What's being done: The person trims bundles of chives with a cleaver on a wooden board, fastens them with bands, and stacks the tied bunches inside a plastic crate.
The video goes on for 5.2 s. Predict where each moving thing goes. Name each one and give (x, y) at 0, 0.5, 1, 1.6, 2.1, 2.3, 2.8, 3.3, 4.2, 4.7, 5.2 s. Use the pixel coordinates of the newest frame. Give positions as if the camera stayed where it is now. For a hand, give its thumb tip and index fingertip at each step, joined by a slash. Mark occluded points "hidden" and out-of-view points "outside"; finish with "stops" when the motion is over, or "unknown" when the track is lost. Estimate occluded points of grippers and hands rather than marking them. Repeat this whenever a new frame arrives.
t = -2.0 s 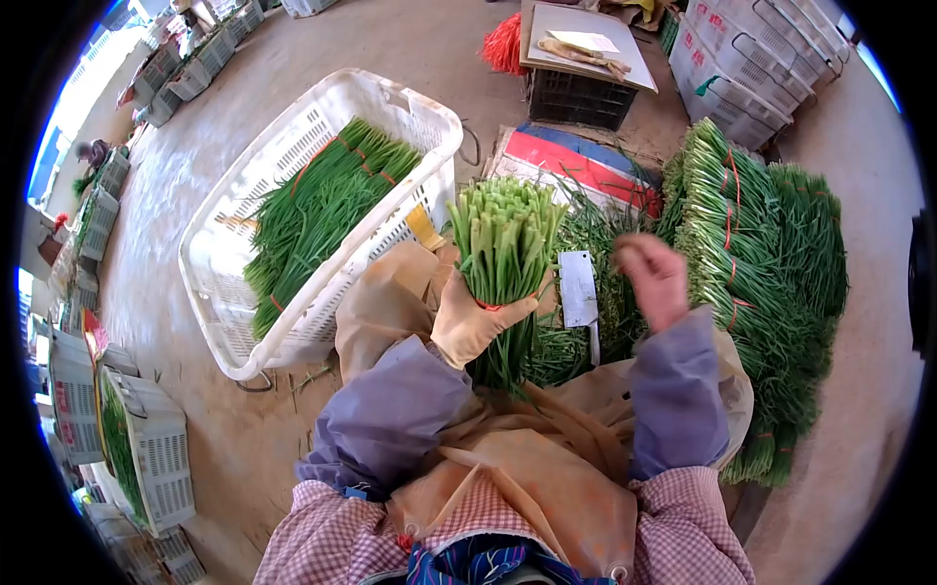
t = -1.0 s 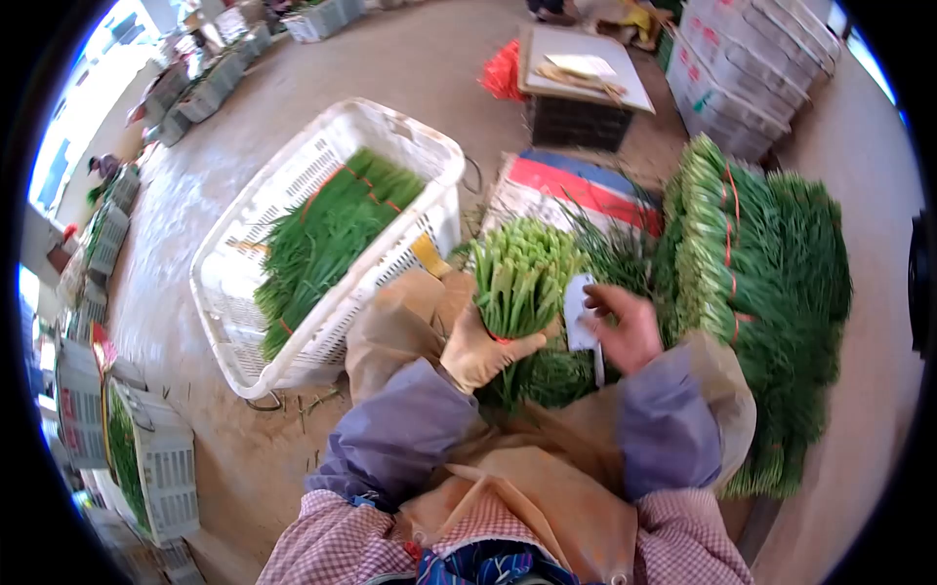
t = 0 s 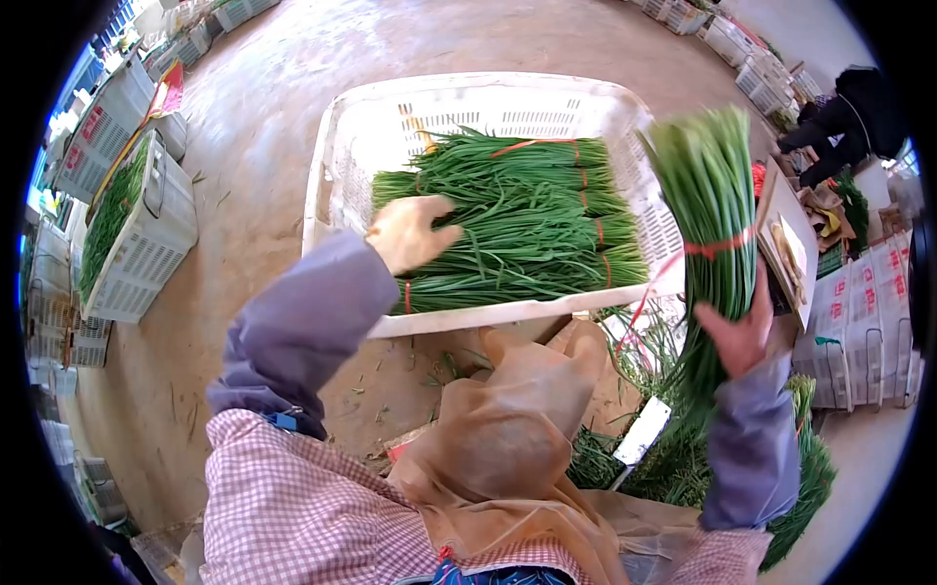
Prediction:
chive bundle tied with a red band: (717, 263) (468, 166) (454, 253) (491, 221) stops
left hand: (457, 234)/(444, 208) (414, 286)/(408, 235) (428, 223)/(420, 186) (443, 224)/(429, 180) (593, 207)/(594, 180) (795, 394)/(815, 369) (811, 514)/(828, 493) (770, 545)/(787, 516) outside outside/(754, 584) outside
right hand: (702, 305)/(737, 242) (479, 182)/(438, 148) (450, 232)/(432, 197) (638, 243)/(630, 204) (732, 154)/(744, 118) (772, 168)/(794, 132) (738, 228)/(755, 166) (699, 178)/(697, 116) (791, 434)/(791, 428) (820, 456)/(820, 452) (836, 440)/(836, 433)

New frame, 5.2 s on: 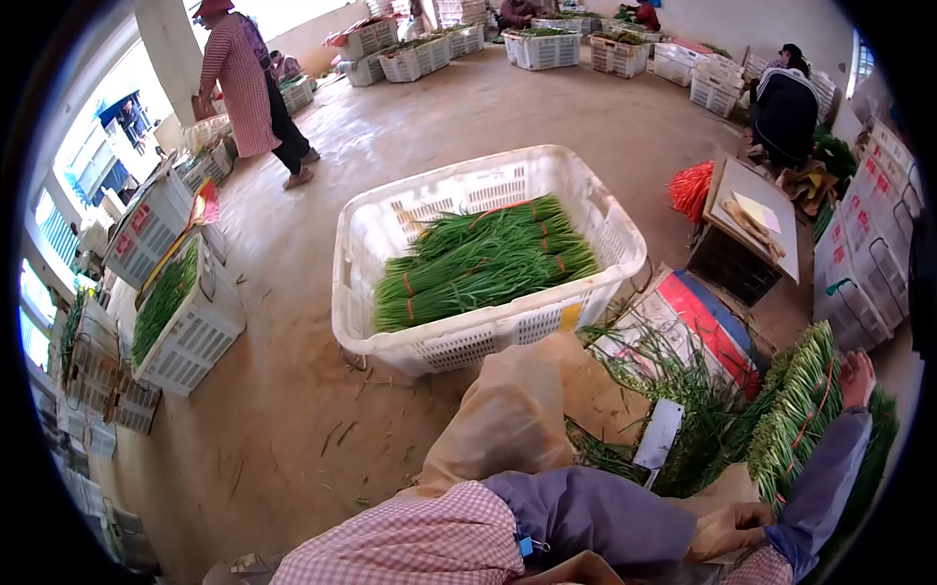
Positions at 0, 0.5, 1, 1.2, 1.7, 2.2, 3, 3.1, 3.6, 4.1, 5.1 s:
chive bundle tied with a red band: hidden hidden hidden hidden hidden hidden hidden hidden hidden (863, 458) (749, 382)
left hand: (762, 538)/(760, 539) outside (447, 344)/(455, 341) (447, 448)/(443, 444) (563, 417)/(556, 412) (557, 425)/(548, 423) (469, 433)/(463, 427) (463, 410)/(458, 403) (674, 411)/(673, 396) (695, 457)/(693, 447) (744, 350)/(757, 338)
right hand: (861, 354)/(860, 348) (793, 393)/(793, 389) (732, 564)/(738, 555) (686, 533)/(687, 526) outside outside (648, 580)/(640, 581) outside (828, 512)/(827, 506) unknown

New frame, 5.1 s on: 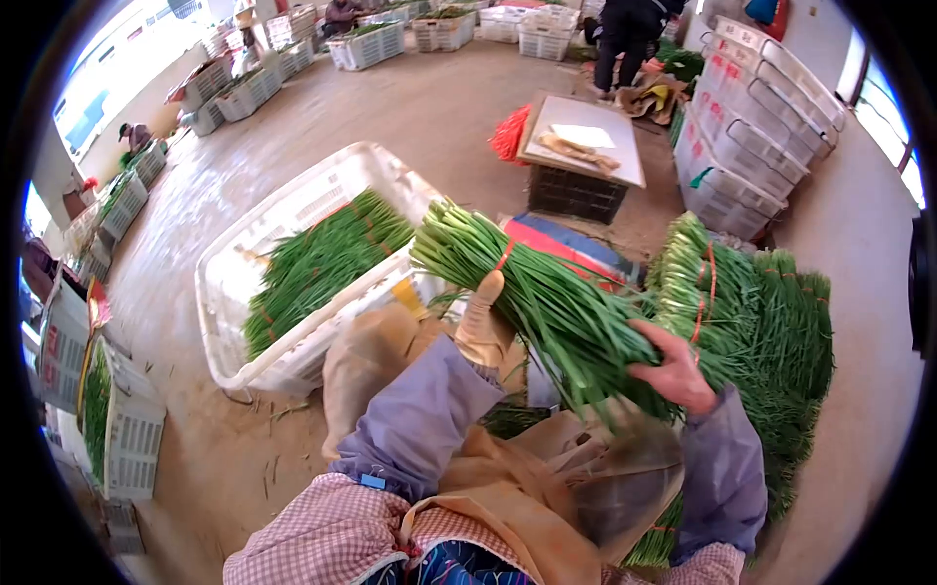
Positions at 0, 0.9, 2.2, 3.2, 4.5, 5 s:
chive bundle tied with a red band: (545, 300) (362, 356) (387, 344) (394, 366) (399, 372) (414, 372)
left hand: (498, 272)/(533, 255) (253, 374)/(262, 367) (375, 359)/(368, 310) (373, 364)/(375, 344) (376, 365)/(379, 344) (368, 423)/(399, 348)
right hand: (632, 372)/(627, 324) (392, 400)/(366, 376) (439, 388)/(449, 406) (439, 359)/(438, 351) (418, 420)/(426, 392) (412, 379)/(422, 345)

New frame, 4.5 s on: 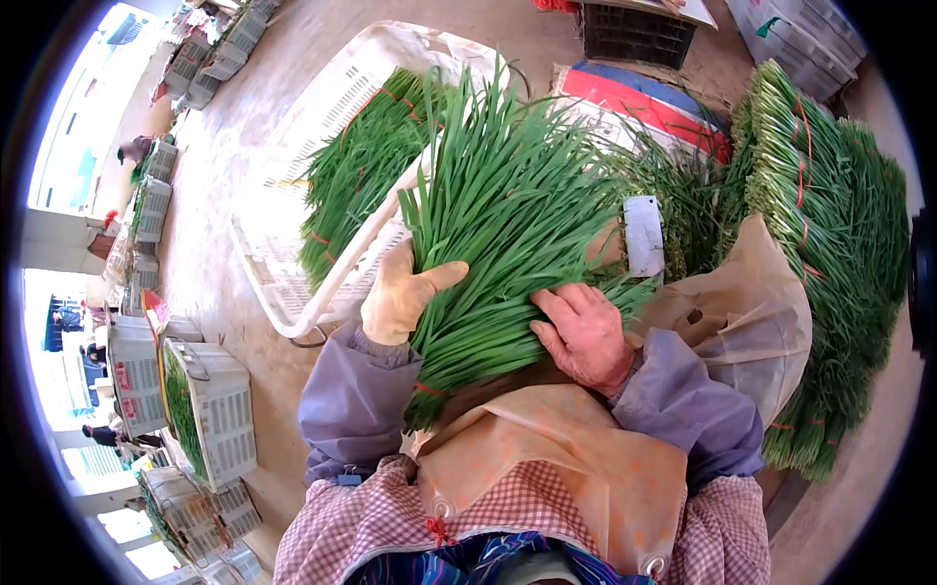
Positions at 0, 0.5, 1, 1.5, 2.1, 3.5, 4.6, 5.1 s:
chive bundle tied with a red band: (495, 271) (518, 269) (511, 281) (502, 275) (512, 277) (464, 294) (467, 297) (460, 304)
left hand: (462, 268)/(460, 238) (470, 358)/(499, 246) (431, 348)/(431, 259) (439, 358)/(449, 278) (434, 361)/(435, 282) (430, 337)/(428, 291) (186, 350)/(193, 311) (459, 392)/(415, 287)
right hand: (531, 332)/(536, 292) (517, 280)/(522, 230) (628, 220)/(634, 205) (545, 321)/(518, 290) (685, 239)/(673, 241) (580, 264)/(593, 285) (555, 327)/(538, 279) (556, 307)/(558, 284)

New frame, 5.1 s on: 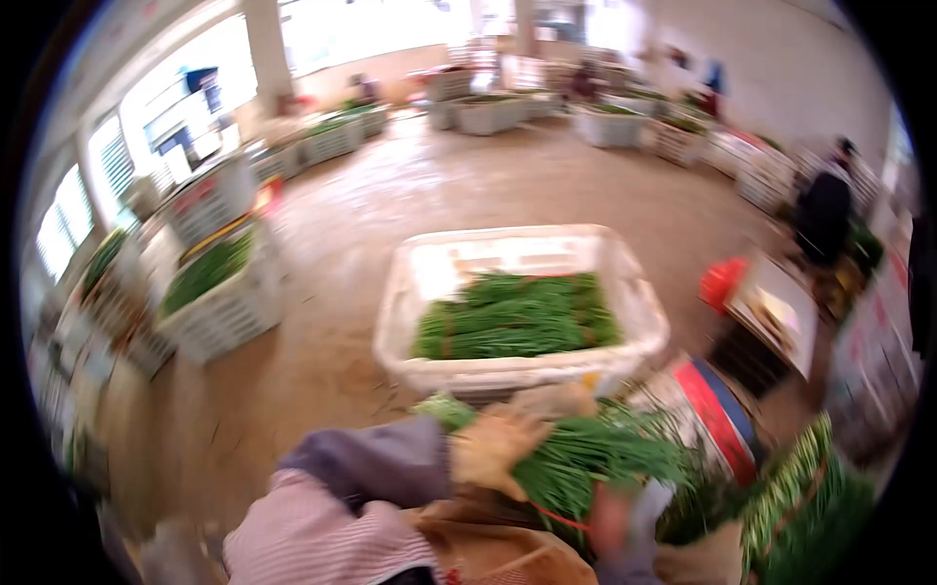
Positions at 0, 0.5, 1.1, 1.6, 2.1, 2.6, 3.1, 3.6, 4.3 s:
chive bundle tied with a red band: (556, 453) (555, 446) (542, 451) (553, 453) (551, 452) (566, 437) (631, 412) (648, 412) (644, 434)
left hand: (518, 498)/(555, 424) (543, 494)/(576, 428) (543, 493)/(573, 442) (548, 491)/(575, 440) (548, 488)/(579, 440) (528, 462)/(536, 445) (644, 386)/(667, 380) (655, 393)/(674, 385) (646, 421)/(672, 412)
right hand: (597, 496)/(607, 484) (635, 495)/(646, 491) (563, 500)/(600, 454) (624, 499)/(655, 466) (556, 495)/(584, 448) (578, 485)/(592, 458) (604, 473)/(598, 465) (692, 436)/(702, 421) (691, 413)/(697, 411)

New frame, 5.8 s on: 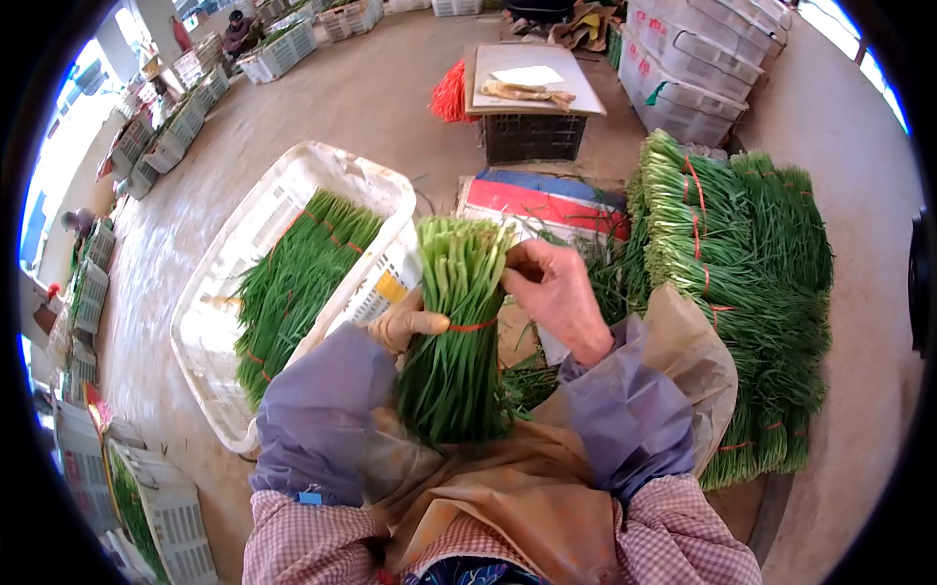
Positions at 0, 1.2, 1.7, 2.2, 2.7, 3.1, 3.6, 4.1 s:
chive bundle tied with a red band: (458, 333) (454, 340) (431, 348) (453, 355) (447, 361) (443, 344) (442, 312) (419, 309)
left hand: (445, 324)/(478, 276) (475, 332)/(477, 278) (459, 326)/(444, 267) (484, 343)/(495, 287) (470, 347)/(494, 291) (469, 321)/(461, 259) (438, 317)/(420, 238) (447, 316)/(417, 226)
right hand: (503, 275)/(501, 266) (485, 287)/(482, 256) (449, 267)/(451, 244) (474, 274)/(487, 277) (483, 241)/(482, 249) (542, 225)/(539, 203) (488, 321)/(487, 296) (488, 407)/(488, 400)

